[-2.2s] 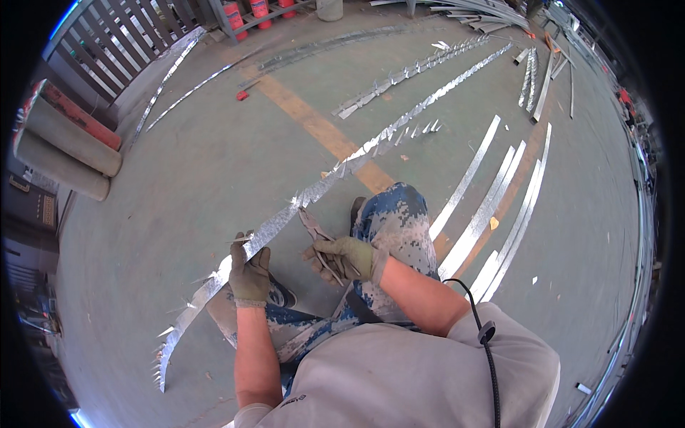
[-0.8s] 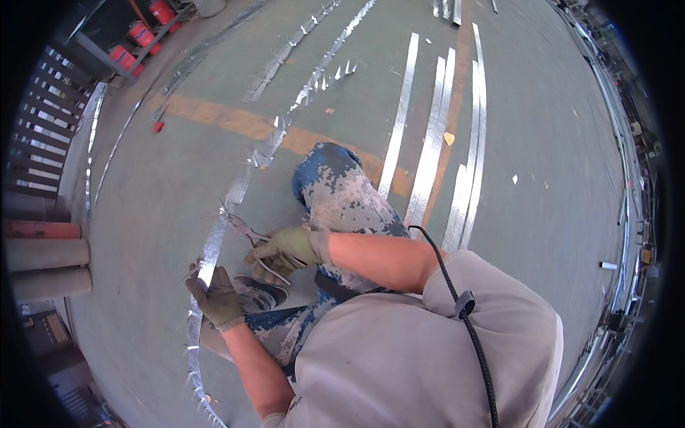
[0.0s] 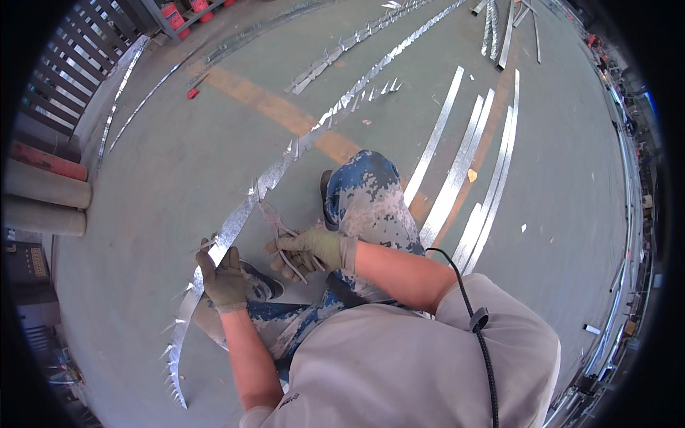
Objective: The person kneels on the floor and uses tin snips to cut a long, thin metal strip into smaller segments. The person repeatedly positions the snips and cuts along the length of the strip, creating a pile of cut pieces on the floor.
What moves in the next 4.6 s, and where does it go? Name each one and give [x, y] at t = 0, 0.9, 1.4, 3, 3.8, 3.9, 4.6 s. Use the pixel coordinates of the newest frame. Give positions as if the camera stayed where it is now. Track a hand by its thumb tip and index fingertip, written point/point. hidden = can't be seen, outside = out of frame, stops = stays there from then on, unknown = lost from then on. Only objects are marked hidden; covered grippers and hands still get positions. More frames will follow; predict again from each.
long spiked silver metal strip: [236, 223] [237, 223] [233, 230] [234, 240] [229, 243] [230, 242] [226, 247]
plier-style metal snips: [279, 228] [287, 229] [288, 242] [276, 252] [266, 258] stops
right hand: [280, 242]/[269, 251] [280, 242]/[277, 247] [286, 257]/[284, 259] [274, 265]/[284, 272] [273, 261]/[263, 279] [273, 261]/[263, 278] [267, 273]/[280, 274]

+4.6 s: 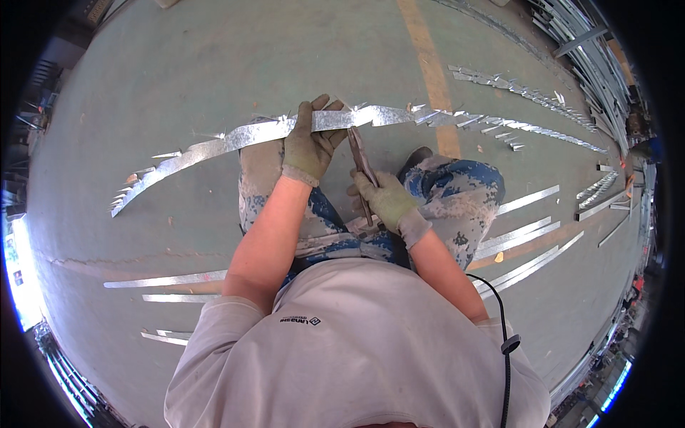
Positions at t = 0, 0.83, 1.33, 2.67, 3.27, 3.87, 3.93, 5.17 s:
long spiked silver metal strip: [338, 119] [337, 121] [333, 125] [356, 122] [374, 111] [426, 102] [430, 104] [380, 107]
plier-style metal snips: [362, 166] [356, 165] [360, 162] [354, 140] [356, 108] [418, 97] [419, 100] [403, 130]
left hand: [303, 104]/[325, 99] [298, 107]/[322, 102] [293, 110]/[317, 104] [307, 110]/[324, 105] [319, 100]/[330, 93] [355, 101]/[380, 100] [352, 105]/[376, 100] [323, 98]/[342, 90]
right hand: [355, 173]/[353, 183] [349, 175]/[342, 190] [372, 178]/[350, 187] [347, 156]/[337, 153] [342, 108]/[327, 120] [404, 95]/[387, 101] [405, 95]/[389, 103] [386, 149]/[372, 156]

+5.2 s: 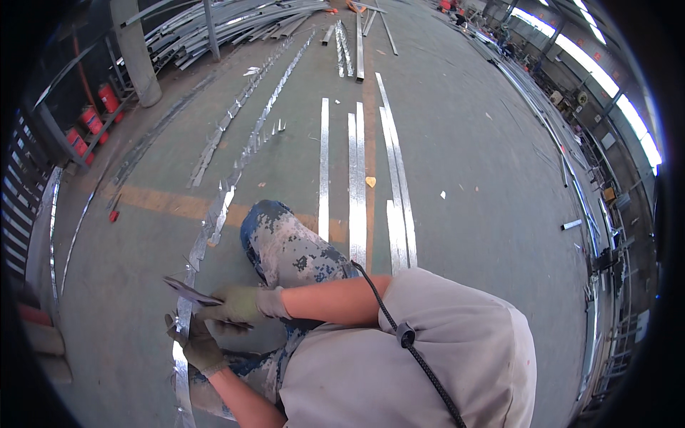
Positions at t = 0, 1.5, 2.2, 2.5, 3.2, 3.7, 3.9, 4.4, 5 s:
long spiked silver metal strip: [187, 289] [194, 310] [194, 316] [195, 318] [195, 319] [196, 320] [196, 322] [194, 321] [193, 328]
plier-style metal snips: [195, 295] [239, 302] [235, 313] [235, 312] [236, 316] [234, 318] [229, 319] [228, 316] [234, 321]
left hand: [169, 333]/[169, 313] [177, 335]/[181, 314] [178, 334]/[181, 312] [180, 333]/[181, 313] [180, 334]/[182, 315] [182, 334]/[184, 317] [181, 336]/[184, 318] [176, 336]/[181, 318] [176, 344]/[179, 325]
right hand: [204, 316]/[212, 323] [246, 313]/[251, 315] [244, 321]/[247, 319] [244, 322]/[246, 318] [245, 324]/[252, 326] [241, 328]/[251, 336] [238, 323]/[244, 338] [237, 320]/[239, 337] [243, 331]/[248, 330]

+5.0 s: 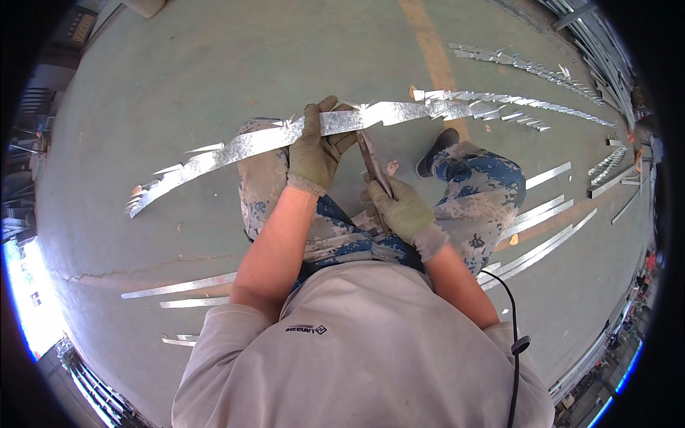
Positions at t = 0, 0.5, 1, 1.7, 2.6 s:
right hand: [370, 184]/[366, 185] [364, 178]/[363, 190] [361, 184]/[353, 193] [376, 171]/[347, 191] [382, 180]/[361, 196]

